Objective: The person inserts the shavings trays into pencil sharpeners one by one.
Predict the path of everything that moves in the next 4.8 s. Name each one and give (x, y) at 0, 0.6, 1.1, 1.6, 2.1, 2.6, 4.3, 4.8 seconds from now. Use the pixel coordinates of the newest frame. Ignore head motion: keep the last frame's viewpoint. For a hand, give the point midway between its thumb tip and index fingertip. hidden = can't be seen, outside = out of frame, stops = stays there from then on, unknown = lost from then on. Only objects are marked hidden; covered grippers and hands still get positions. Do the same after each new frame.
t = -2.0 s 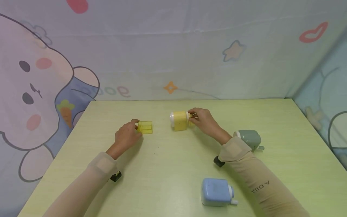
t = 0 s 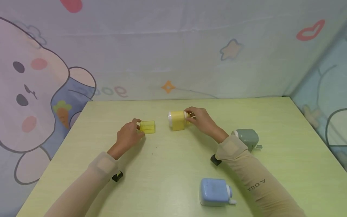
clear yellow shavings tray: (147, 127) (152, 126) (156, 127) (159, 127) (162, 127) (163, 126) stops
left hand: (149, 125) (153, 125) (157, 125) (160, 125) (162, 125) (165, 125) (166, 124) (169, 124)

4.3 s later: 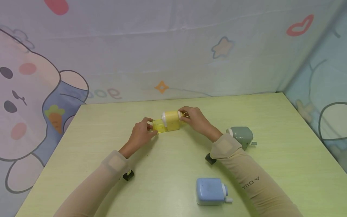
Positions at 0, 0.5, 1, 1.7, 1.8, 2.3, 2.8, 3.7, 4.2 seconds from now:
left hand: (161, 125) (164, 124) (165, 124) (167, 124) stops

